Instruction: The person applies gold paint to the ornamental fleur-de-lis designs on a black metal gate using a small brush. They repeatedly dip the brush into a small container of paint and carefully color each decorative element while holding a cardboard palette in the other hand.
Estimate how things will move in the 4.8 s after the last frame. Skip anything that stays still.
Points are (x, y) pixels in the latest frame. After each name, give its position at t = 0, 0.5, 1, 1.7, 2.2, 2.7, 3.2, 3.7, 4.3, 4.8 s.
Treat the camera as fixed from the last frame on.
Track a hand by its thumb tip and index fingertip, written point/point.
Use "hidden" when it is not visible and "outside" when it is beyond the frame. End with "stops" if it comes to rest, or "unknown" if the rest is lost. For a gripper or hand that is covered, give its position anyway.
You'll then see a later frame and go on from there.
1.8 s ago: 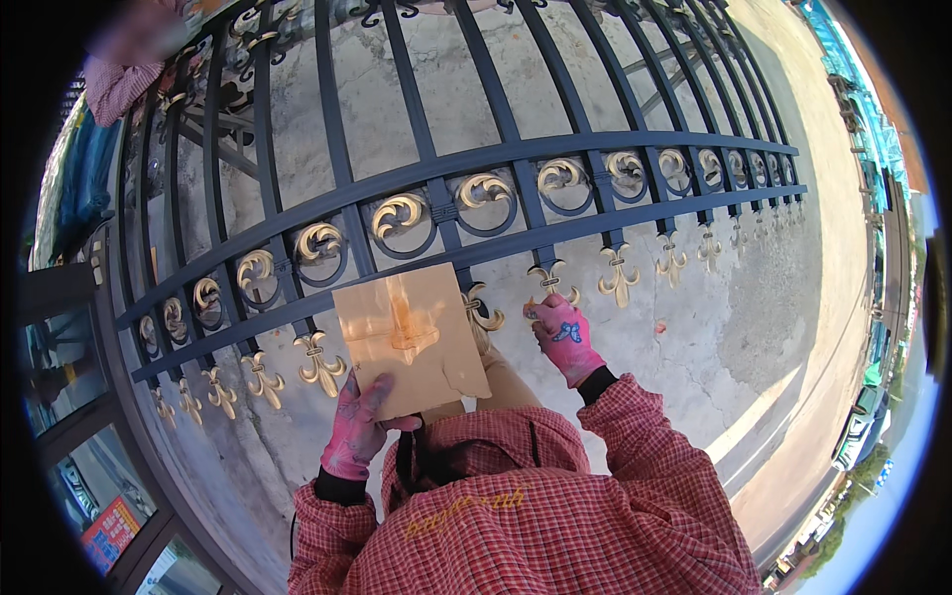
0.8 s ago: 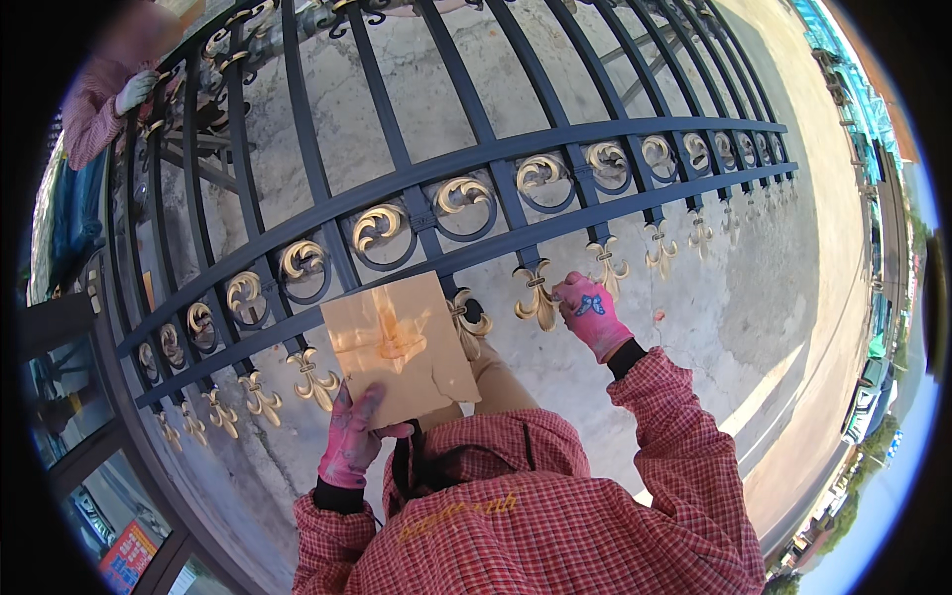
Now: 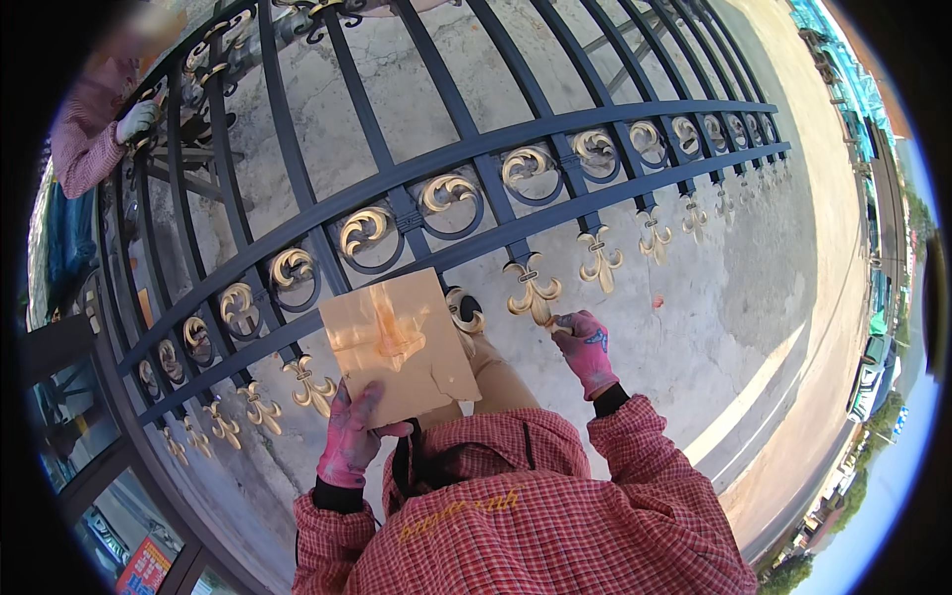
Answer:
paint-smeared cardboard palette: (397, 347) (387, 352) (393, 347) (387, 352) (382, 351) (435, 342) (578, 290) (590, 281) (570, 306) (558, 312)
small paint-stained sponge: (556, 324) (531, 273) (550, 267) (525, 278) (527, 282) (606, 295) (680, 256) (686, 258) (629, 303) (639, 270)
left hand: (372, 383)/(375, 364) (364, 391)/(368, 371) (366, 386)/(371, 369) (362, 392)/(368, 372) (356, 392)/(360, 371) (409, 382)/(409, 354) (554, 333)/(542, 308) (565, 316)/(551, 286) (546, 349)/(536, 317) (529, 350)/(517, 314)
right hand: (556, 327)/(554, 316) (541, 278)/(541, 265) (546, 274)/(548, 263) (523, 282)/(528, 272) (529, 293)/(535, 284) (625, 309)/(617, 283) (691, 262)/(683, 238) (686, 276)/(689, 241) (626, 321)/(627, 291) (640, 286)/(640, 264)

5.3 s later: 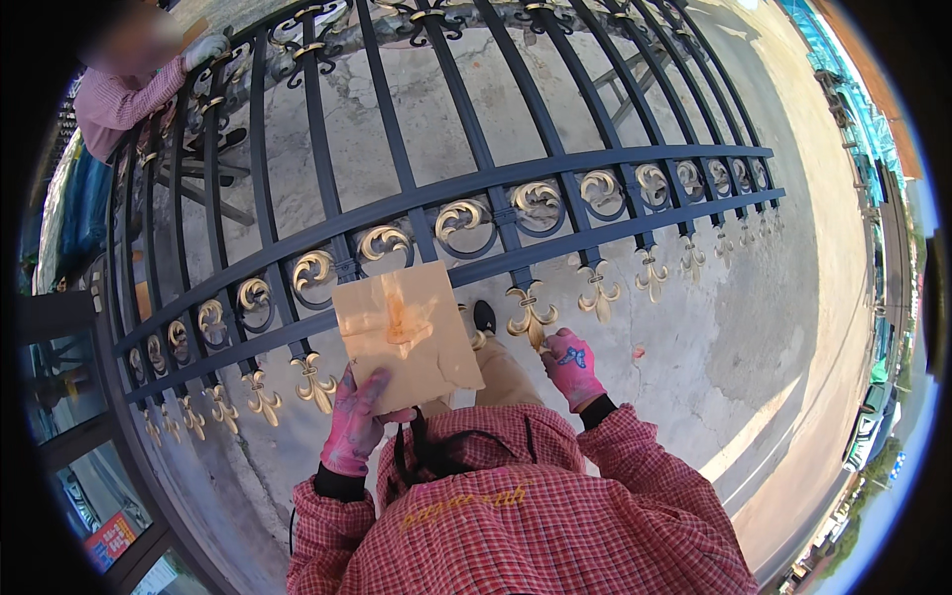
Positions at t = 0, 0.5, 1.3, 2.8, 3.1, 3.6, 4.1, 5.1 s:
paint-smeared cardboard palette: (406, 336) (405, 333) (400, 339) (390, 342) (393, 340) (388, 344) (382, 348) (379, 348)
small paint-stained sponge: (544, 350) (560, 319) (571, 299) (544, 286) (542, 291) (550, 306) (532, 295) (556, 309)
left hand: (378, 372)/(378, 349) (377, 369)/(379, 347) (373, 376)/(376, 354) (366, 379)/(366, 359) (366, 378)/(366, 357) (363, 380)/(365, 360) (357, 385)/(359, 365) (354, 385)/(359, 366)
right hand: (545, 351)/(544, 340) (555, 334)/(555, 325) (568, 311)/(565, 301) (544, 296)/(546, 294) (540, 295)/(543, 295) (539, 308)/(544, 300) (530, 306)/(538, 302) (557, 320)/(561, 313)

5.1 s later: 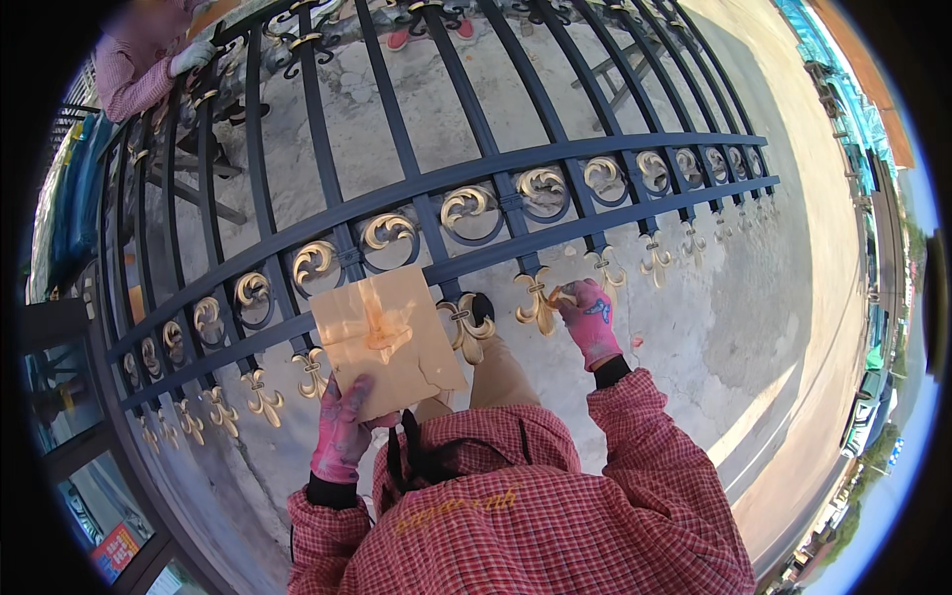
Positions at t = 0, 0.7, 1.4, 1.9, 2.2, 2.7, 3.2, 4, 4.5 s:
paint-smeared cardboard palette: (385, 341) (398, 349) (439, 336) (501, 306) (498, 312) (484, 315) (464, 323) (494, 313) (505, 321)
small paint-stained sponge: (561, 297) (553, 339) (621, 287) (607, 278) (630, 279) (593, 280) (607, 297) (636, 281) (639, 295)
left hand: (361, 380)/(364, 360) (371, 387)/(372, 363) (418, 373)/(416, 352) (485, 346)/(474, 329) (483, 351)/(471, 332) (463, 355)/(454, 336) (445, 365)/(437, 344) (469, 353)/(460, 326) (478, 358)/(476, 333)
right hand: (561, 309)/(565, 301) (556, 334)/(558, 329) (624, 298)/(628, 285) (619, 293)/(612, 285) (633, 287)/(626, 277) (601, 290)/(600, 281) (606, 301)/(601, 294) (647, 292)/(632, 273) (660, 311)/(652, 280)

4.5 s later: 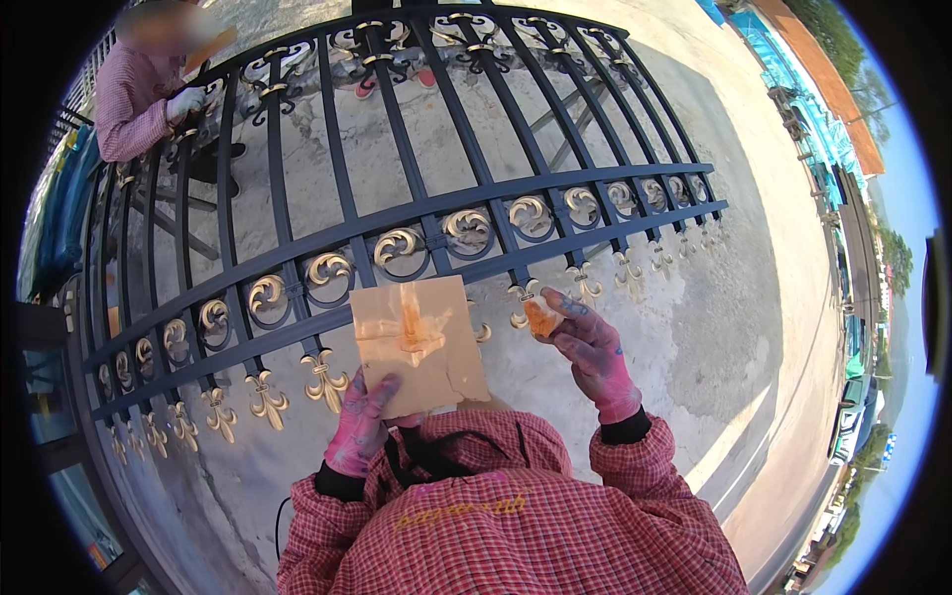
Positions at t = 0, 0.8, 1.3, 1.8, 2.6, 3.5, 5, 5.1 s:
paint-smeared cardboard palette: (418, 345) (455, 353) (464, 354) (475, 358) (469, 351) (416, 344) (400, 354) (398, 356)
small paint-stained sponge: (541, 317) (561, 337) (521, 317) (520, 339) (473, 344) (541, 293) (534, 302) (521, 305)
left hand: (391, 376)/(396, 357) (423, 383)/(426, 357) (435, 385)/(435, 357) (444, 389)/(449, 366) (449, 381)/(452, 359) (393, 372)/(387, 361) (378, 385)/(376, 375) (376, 385)/(374, 374)
right hand: (563, 331)/(555, 302) (569, 352)/(573, 322) (531, 346)/(536, 323) (525, 354)/(534, 330) (497, 360)/(495, 342) (540, 298)/(548, 297) (537, 311)/(538, 304) (535, 310)/(536, 303)

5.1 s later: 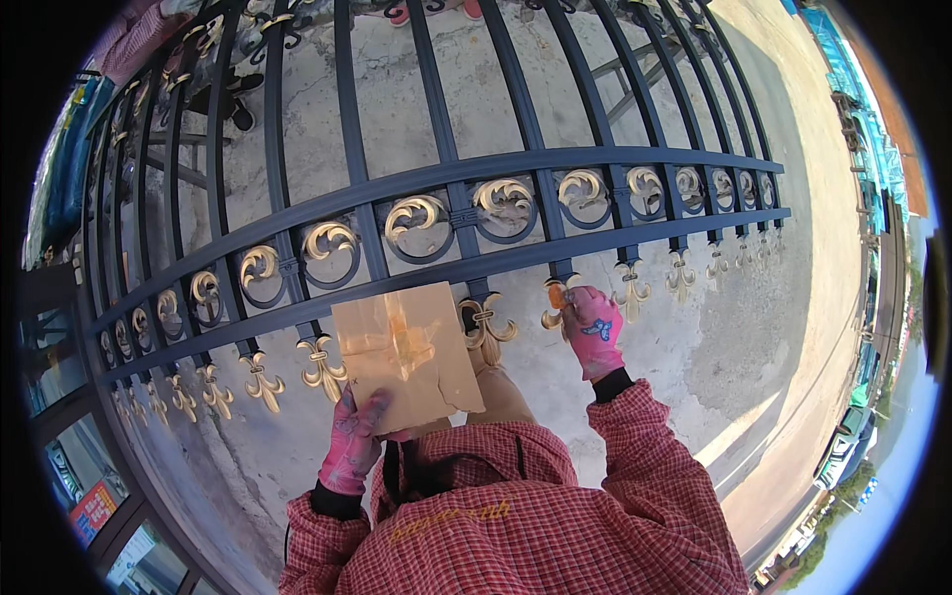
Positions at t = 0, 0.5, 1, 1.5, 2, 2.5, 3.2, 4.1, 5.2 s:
paint-smeared cardboard palette: (406, 357) (407, 357) (407, 359) (426, 358) (490, 335) (520, 322) (512, 325) (565, 333) (520, 334)
small paint-stained sponge: (558, 296) (586, 290) (578, 333) (625, 349) (618, 311) (641, 328) (630, 295) (605, 289) (632, 272)
left hand: (377, 395)/(378, 372) (380, 395)/(380, 372) (379, 398)/(380, 376) (393, 395)/(396, 373) (467, 379)/(461, 358) (501, 363)/(489, 342) (491, 367)/(481, 344) (545, 367)/(543, 340) (499, 366)/(485, 343)
right hand: (573, 306)/(575, 298) (590, 303)/(593, 291) (591, 339)/(586, 325) (631, 357)/(633, 345) (622, 323)/(622, 319) (642, 330)/(640, 324) (643, 291)/(641, 292) (605, 308)/(606, 296) (634, 276)/(641, 269)

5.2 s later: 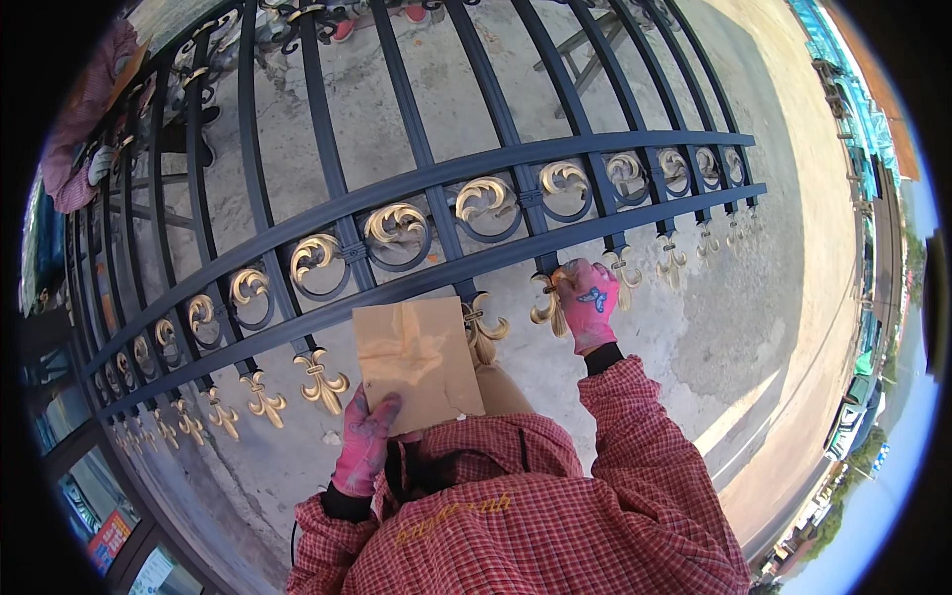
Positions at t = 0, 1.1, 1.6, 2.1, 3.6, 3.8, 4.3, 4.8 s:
paint-smeared cardboard palette: (418, 363) (400, 368) (400, 370) (400, 372) (476, 385) (441, 419) (320, 558) (241, 570)
small paint-stained sponge: (561, 278) hidden hidden (565, 309) hidden (618, 326) (378, 452) (214, 506)
left hand: (393, 399)/(387, 373) (376, 405)/(373, 381) (376, 403)/(375, 381) (376, 406)/(375, 385) (466, 427)/(447, 404) (434, 460)/(417, 437) (339, 585)/(332, 564) (261, 591)/(256, 574)
right hand: (564, 281)/(571, 274) (555, 285)/(564, 282) (550, 311)/(551, 308) (579, 315)/(584, 313) (619, 312)/(620, 308) (625, 322)/(624, 316) (385, 452)/(376, 434) (212, 506)/(207, 498)

